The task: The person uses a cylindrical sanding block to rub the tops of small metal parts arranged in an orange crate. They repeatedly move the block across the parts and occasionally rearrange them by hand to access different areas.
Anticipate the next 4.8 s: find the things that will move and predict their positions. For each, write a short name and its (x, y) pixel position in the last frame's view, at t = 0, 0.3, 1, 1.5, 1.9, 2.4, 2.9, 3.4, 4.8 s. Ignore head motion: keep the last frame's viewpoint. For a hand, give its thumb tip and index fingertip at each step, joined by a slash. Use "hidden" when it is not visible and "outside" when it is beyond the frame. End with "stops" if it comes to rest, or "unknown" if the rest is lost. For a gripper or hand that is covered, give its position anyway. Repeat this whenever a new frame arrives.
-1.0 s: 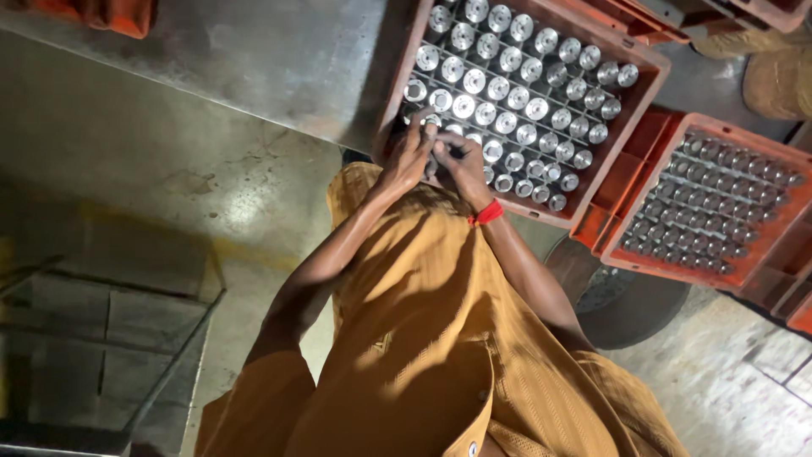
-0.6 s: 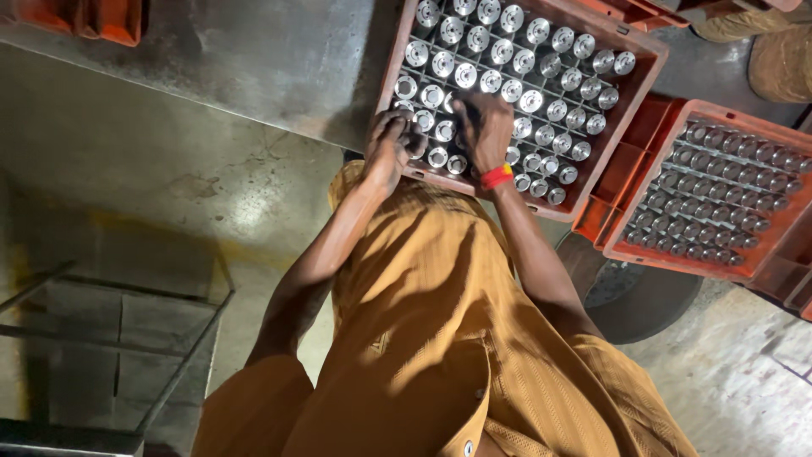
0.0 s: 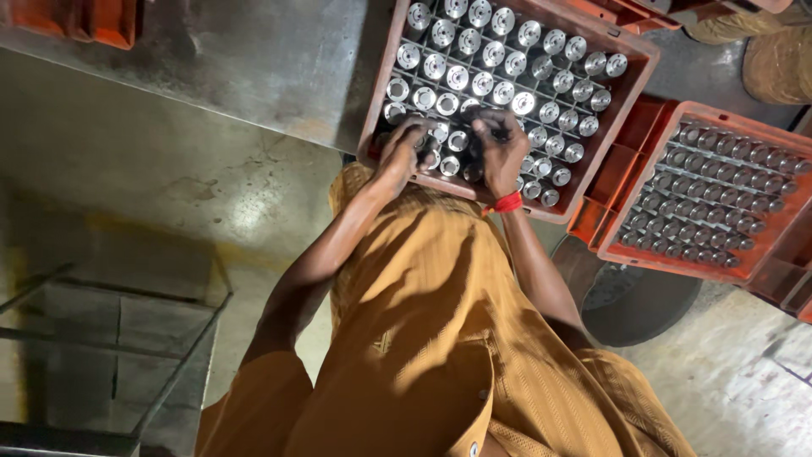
orange crate of shiny metal parts: (507, 102) (507, 102) (507, 102) (499, 99) (489, 94) (481, 95) (487, 96) (505, 93) (502, 104)
handful of small dark metal discs: hidden hidden hidden hidden hidden hidden outside (779, 99) (447, 161)
left hand: (425, 128)/(433, 126) (425, 123)/(431, 125) (436, 131)/(434, 122) (392, 45)/(367, 41) (386, 28)/(366, 37) (375, 33)/(350, 32) (382, 22)/(351, 21) (373, 15)/(348, 9) (455, 140)/(464, 137)
right hand: (469, 123)/(475, 116) (472, 100)/(478, 98) (489, 117)/(497, 115) (685, 92)/(718, 83) outside outside outside outside (502, 128)/(512, 122)

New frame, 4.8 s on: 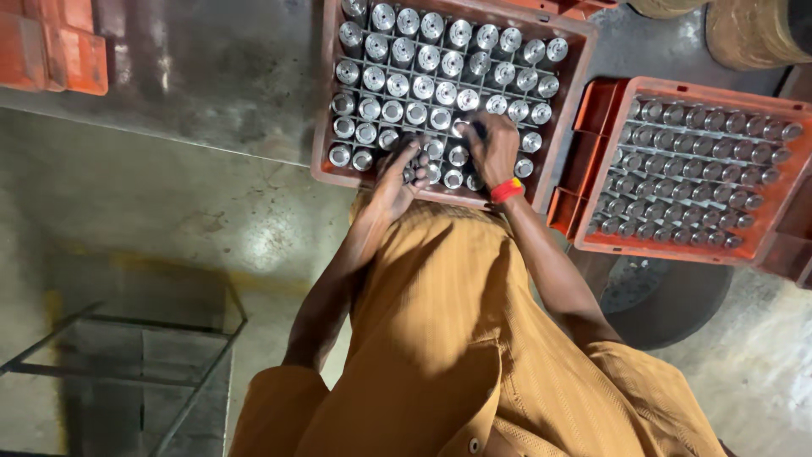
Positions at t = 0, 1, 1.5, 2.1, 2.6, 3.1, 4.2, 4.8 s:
handful of small dark metal discs: (411, 166) (433, 167) (446, 169) (455, 171) (448, 169) (444, 170) (372, 138) (359, 154)
left hand: (415, 145)/(426, 141) (435, 153)/(447, 149) (451, 153)/(459, 152) (471, 158)/(471, 146) (454, 149)/(467, 154) (450, 149)/(462, 147) (356, 116)/(373, 123) (350, 125)/(362, 134)
right hand: (461, 127)/(470, 121) (483, 128)/(491, 121) (497, 152)/(499, 139) (497, 151)/(495, 139) (522, 150)/(529, 145) (524, 131)/(526, 122) (367, 119)/(367, 103) (397, 73)/(402, 69)

